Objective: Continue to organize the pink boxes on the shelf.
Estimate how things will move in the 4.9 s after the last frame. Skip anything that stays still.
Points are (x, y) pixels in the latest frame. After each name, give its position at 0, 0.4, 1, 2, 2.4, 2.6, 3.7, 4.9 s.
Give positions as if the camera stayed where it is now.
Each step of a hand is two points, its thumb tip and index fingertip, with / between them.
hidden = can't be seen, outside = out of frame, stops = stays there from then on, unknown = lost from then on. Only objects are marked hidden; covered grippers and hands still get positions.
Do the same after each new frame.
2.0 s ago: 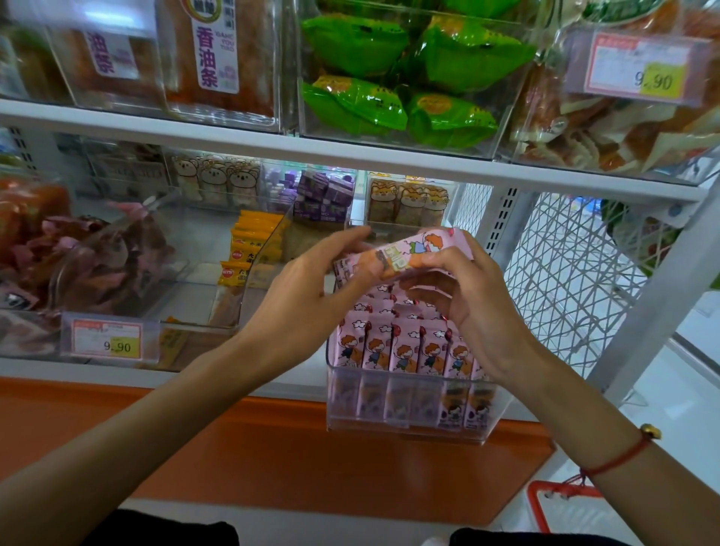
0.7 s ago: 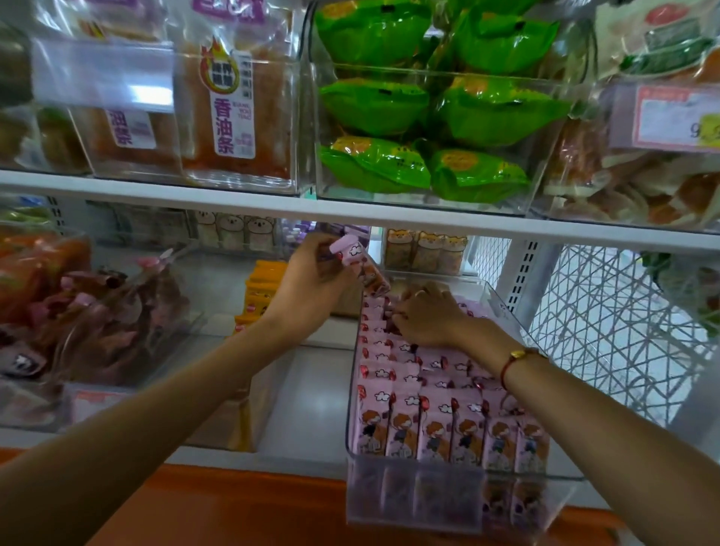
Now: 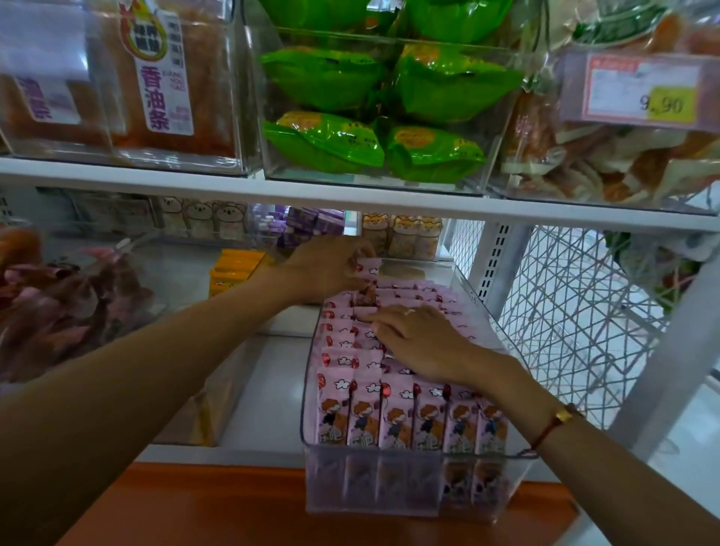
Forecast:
pink cartoon snack pack: hidden hidden (362, 290) (376, 322) (371, 320) (380, 333) (363, 314) (367, 318)
left hand: (372, 283)/(371, 254) (372, 285)/(373, 274) (371, 258)/(369, 262) (333, 316)/(344, 273) (380, 342)/(372, 291) (366, 348)/(379, 294) (371, 338)/(368, 289) (369, 350)/(354, 301)
right hand: (371, 320)/(357, 312) (372, 316)/(356, 310) (378, 334)/(365, 320) (368, 316)/(365, 305) (385, 318)/(373, 318) (382, 317)/(378, 301) (378, 327)/(384, 275) (386, 324)/(395, 275)

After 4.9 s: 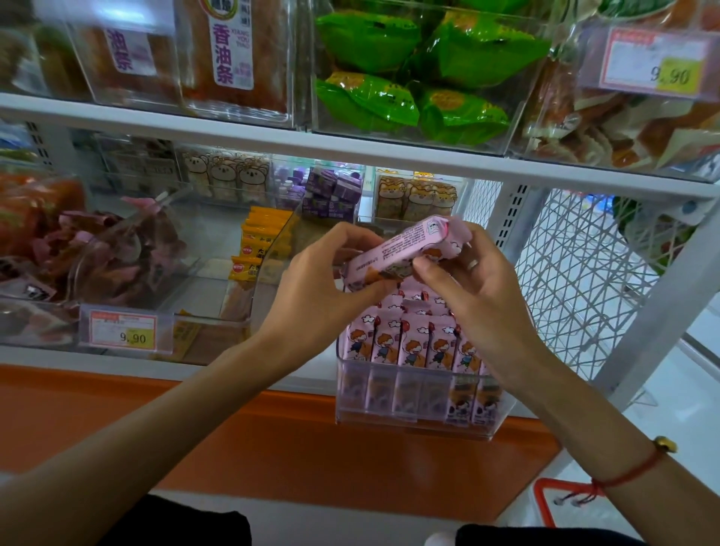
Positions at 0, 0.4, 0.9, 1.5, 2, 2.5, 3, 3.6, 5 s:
pink cartoon snack pack: (403, 250) (433, 228) (386, 251) (384, 257) hidden hidden hidden hidden hidden
pink cartoon snack pack: hidden hidden hidden hidden (392, 269) (371, 227) (402, 260) (421, 251) (406, 248)
left hand: (398, 283)/(387, 242) (344, 274)/(323, 240) (346, 281)/(351, 267) (367, 249)/(376, 231) (399, 271)/(389, 267) (348, 184)/(347, 187) (372, 228)/(370, 204) (410, 277)/(407, 238) (400, 274)/(409, 230)
right hand: (415, 261)/(423, 222) (443, 225)/(475, 209) (378, 263)/(377, 243) (402, 290)/(394, 265) (401, 301)/(395, 287) (401, 303)/(395, 286) (396, 263)/(392, 247) (417, 257)/(416, 263) (411, 267)/(417, 226)

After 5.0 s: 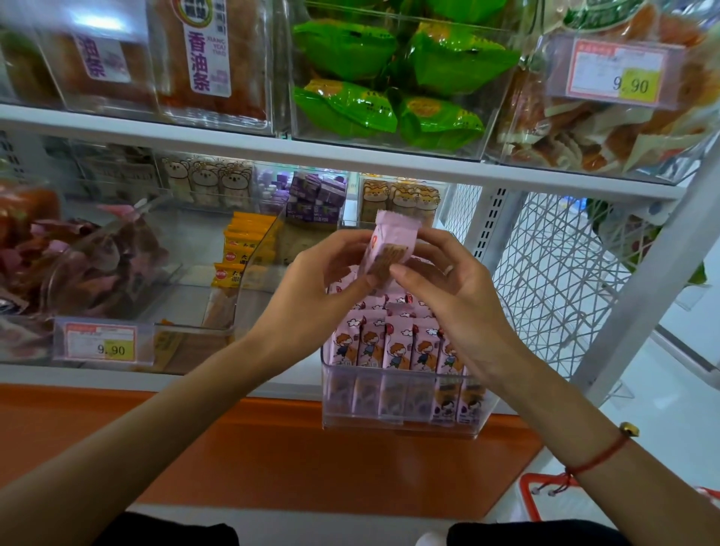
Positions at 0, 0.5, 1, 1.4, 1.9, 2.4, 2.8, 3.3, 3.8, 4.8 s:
pink cartoon snack pack: (387, 252) (387, 269) (387, 260) (376, 208) (338, 232) (317, 225) (368, 263) (371, 274) hidden hidden
pink cartoon snack pack: hidden hidden hidden hidden hidden hidden hidden hidden (375, 287) (383, 257)
left hand: (382, 278)/(390, 234) (402, 289)/(398, 240) (381, 286)/(379, 239) (383, 254)/(362, 233) (347, 228)/(331, 197) (324, 227)/(304, 193) (380, 261)/(378, 229) (381, 263)/(381, 253) (379, 284)/(372, 278) (360, 234)/(356, 210)
right hand: (392, 271)/(398, 230) (397, 249)/(396, 247) (417, 273)/(417, 236) (394, 276)/(399, 236) (367, 271)/(361, 235) (370, 277)/(372, 285) (373, 305)/(369, 286) (374, 301)/(371, 278) (381, 320)/(378, 292) (371, 262)/(378, 243)

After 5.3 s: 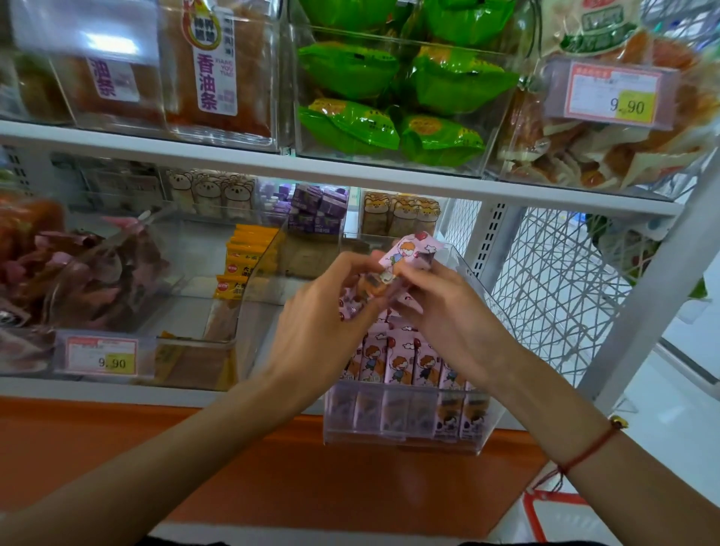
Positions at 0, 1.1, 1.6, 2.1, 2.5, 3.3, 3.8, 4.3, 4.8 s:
pink cartoon snack pack: (393, 268) (382, 276) (382, 274) (371, 269) (357, 250) (367, 284) (374, 287) hidden hidden
pink cartoon snack pack: hidden hidden hidden hidden hidden hidden hidden (377, 313) (379, 262)
left hand: (394, 295)/(387, 259) (381, 300)/(385, 261) (371, 266)/(346, 220) (368, 261)/(352, 252) (354, 254)/(350, 234) (370, 281)/(370, 253) (380, 285)/(385, 271) (384, 307)/(371, 301) (375, 214)/(367, 225)
right hand: (399, 269)/(399, 279) (386, 301)/(391, 255) (392, 285)/(383, 263) (405, 273)/(391, 267) (391, 300)/(394, 286) (370, 358)/(371, 305) (369, 351)/(374, 310) (380, 350)/(390, 302) (386, 306)/(396, 266)

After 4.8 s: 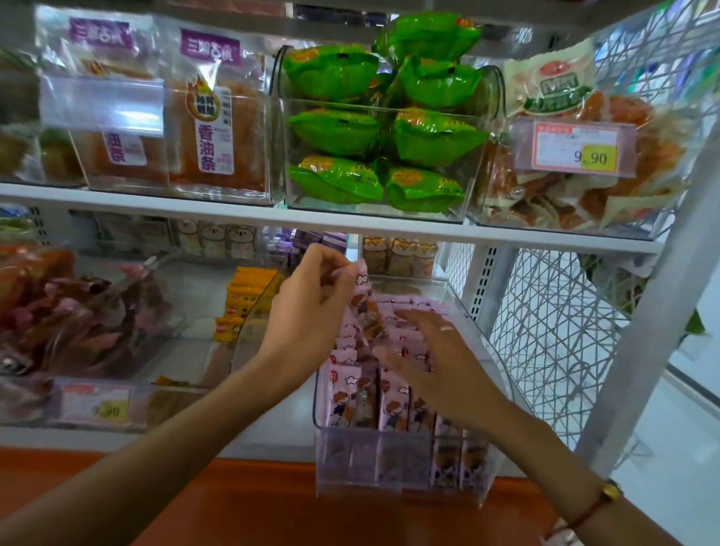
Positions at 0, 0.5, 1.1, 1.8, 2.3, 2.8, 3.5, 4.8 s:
pink cartoon snack pack: (366, 306) (389, 312) (379, 316) (370, 316) (358, 302) (351, 306) (294, 290) hidden
left hand: (360, 260)/(354, 270) (389, 343)/(369, 294) (386, 346)/(379, 304) (378, 335)/(374, 300) (373, 325)/(353, 298) (345, 295)/(338, 284) (287, 287)/(285, 270) (384, 363)/(384, 346)
right hand: (374, 349)/(386, 307) (382, 315)/(376, 314) (375, 316)/(386, 291) (384, 334)/(383, 288) (358, 342)/(377, 303) (388, 338)/(377, 313) (360, 382)/(356, 348) (369, 395)/(369, 361)

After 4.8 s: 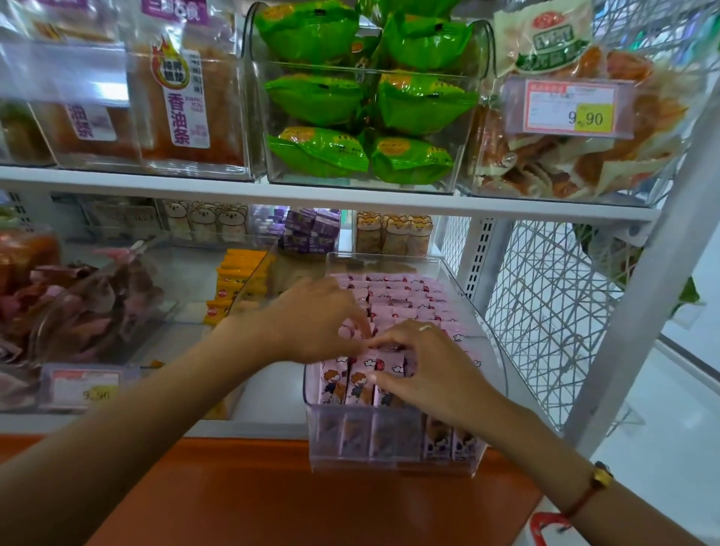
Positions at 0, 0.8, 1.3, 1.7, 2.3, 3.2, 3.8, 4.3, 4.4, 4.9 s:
pink cartoon snack pack: (359, 395) (309, 300) (352, 304) (372, 298) (364, 327) (338, 295) (334, 300) (348, 352) (352, 367) (354, 387)
left hand: (375, 340)/(376, 323) (315, 239)/(320, 247) (386, 332)/(366, 287) (377, 317)/(373, 287) (375, 307)/(385, 317) (342, 275)/(340, 251) (354, 292)/(335, 259) (358, 345)/(366, 293) (363, 356)/(375, 306) (379, 346)/(380, 310)
right hand: (360, 372)/(361, 339) (361, 327)/(374, 293) (368, 294)/(370, 288) (386, 291)/(379, 283) (382, 291)/(382, 283) (371, 324)/(360, 308) (364, 342)/(363, 300) (374, 368)/(368, 331) (373, 369)/(367, 335) (364, 369)/(365, 328)

